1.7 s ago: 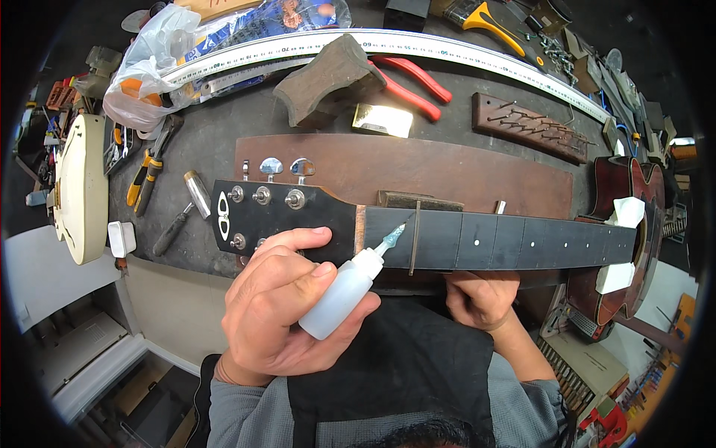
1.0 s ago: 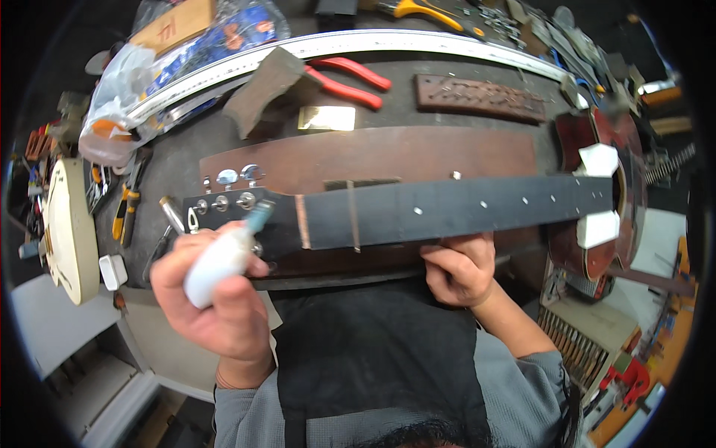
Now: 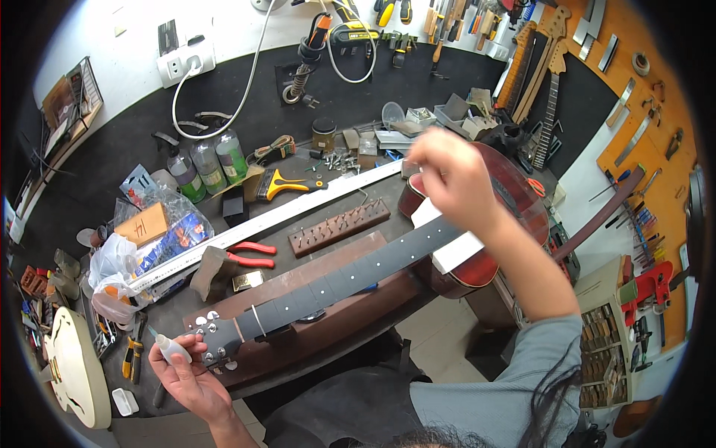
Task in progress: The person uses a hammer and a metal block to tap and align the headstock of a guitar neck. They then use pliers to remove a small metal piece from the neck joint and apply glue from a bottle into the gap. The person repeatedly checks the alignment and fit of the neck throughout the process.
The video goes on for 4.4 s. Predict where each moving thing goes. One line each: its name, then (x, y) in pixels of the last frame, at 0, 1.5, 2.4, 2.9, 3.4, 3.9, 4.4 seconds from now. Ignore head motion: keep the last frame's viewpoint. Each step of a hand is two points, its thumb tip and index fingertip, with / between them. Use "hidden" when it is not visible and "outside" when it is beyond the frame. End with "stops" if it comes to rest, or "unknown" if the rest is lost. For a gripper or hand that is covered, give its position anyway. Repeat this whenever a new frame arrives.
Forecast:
small white glue bottle with blue nozzle: (172, 349) (144, 418) (143, 409) (142, 410) (144, 405) (274, 407) (442, 362)
gold metal lighter: (247, 281) (247, 281) (248, 279) (242, 236) (246, 270) (415, 366) (469, 365)
left hand: (169, 354)/(166, 336) (145, 417)/(138, 414) (144, 411)/(153, 400) (142, 414)/(153, 401) (145, 410)/(145, 398) (285, 419)/(268, 388) (448, 365)/(444, 358)
right hand: (429, 167)/(416, 163) (276, 235)/(270, 231) (255, 276)/(258, 268) (249, 214)/(244, 228) (259, 278)/(260, 260) (407, 381)/(399, 364) (464, 369)/(455, 367)

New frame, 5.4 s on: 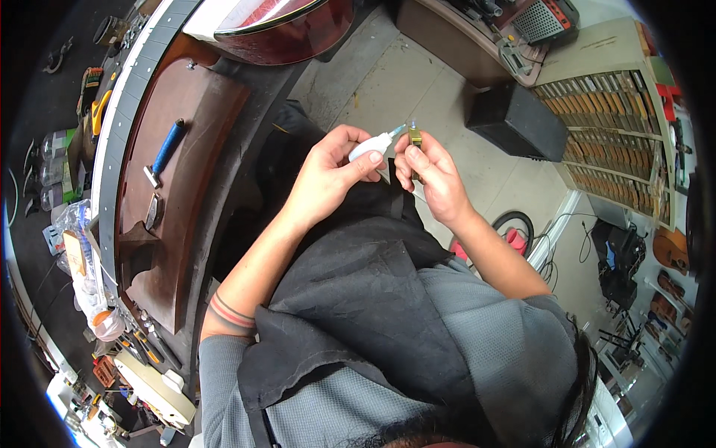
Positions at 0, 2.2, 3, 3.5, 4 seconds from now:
small white glue bottle with blue nozzle: (370, 148) (372, 147) (363, 132) (361, 130) (354, 130)
gold metal lighter: (415, 141) (409, 137) (391, 172) (374, 179) (371, 178)
left hand: (379, 153)/(374, 145) (375, 150)/(375, 145) (369, 135)/(368, 128) (370, 138)/(364, 125) (364, 139)/(358, 126)
right hand: (412, 146)/(397, 152) (409, 142)/(393, 149) (375, 184)/(382, 180) (364, 192)/(372, 184) (363, 189)/(371, 183)

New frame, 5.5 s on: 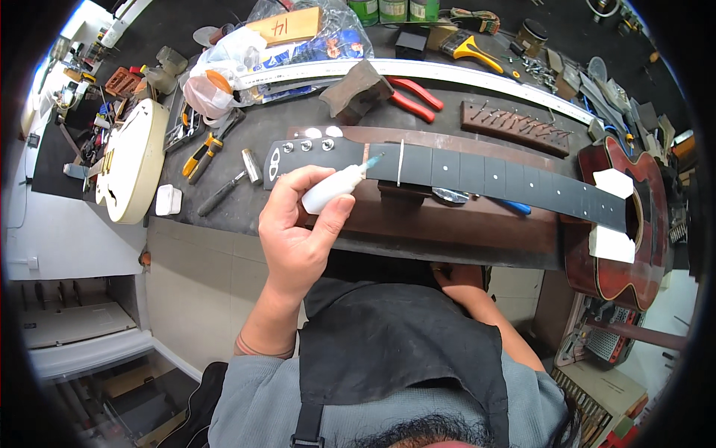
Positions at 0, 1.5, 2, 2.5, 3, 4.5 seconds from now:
small white glue bottle with blue nozzle: (333, 188) (345, 193) (345, 205) (346, 206) (349, 196) (346, 218)
left hand: (344, 198)/(329, 172) (359, 205)/(336, 173) (361, 216)/(338, 183) (363, 216)/(339, 184) (363, 205)/(342, 176) (366, 228)/(341, 194)
right hand: (435, 272)/(440, 258) (439, 270)/(440, 255) (442, 266)/(445, 256) (443, 263)/(445, 253) (443, 265)/(446, 244) (440, 272)/(450, 248)

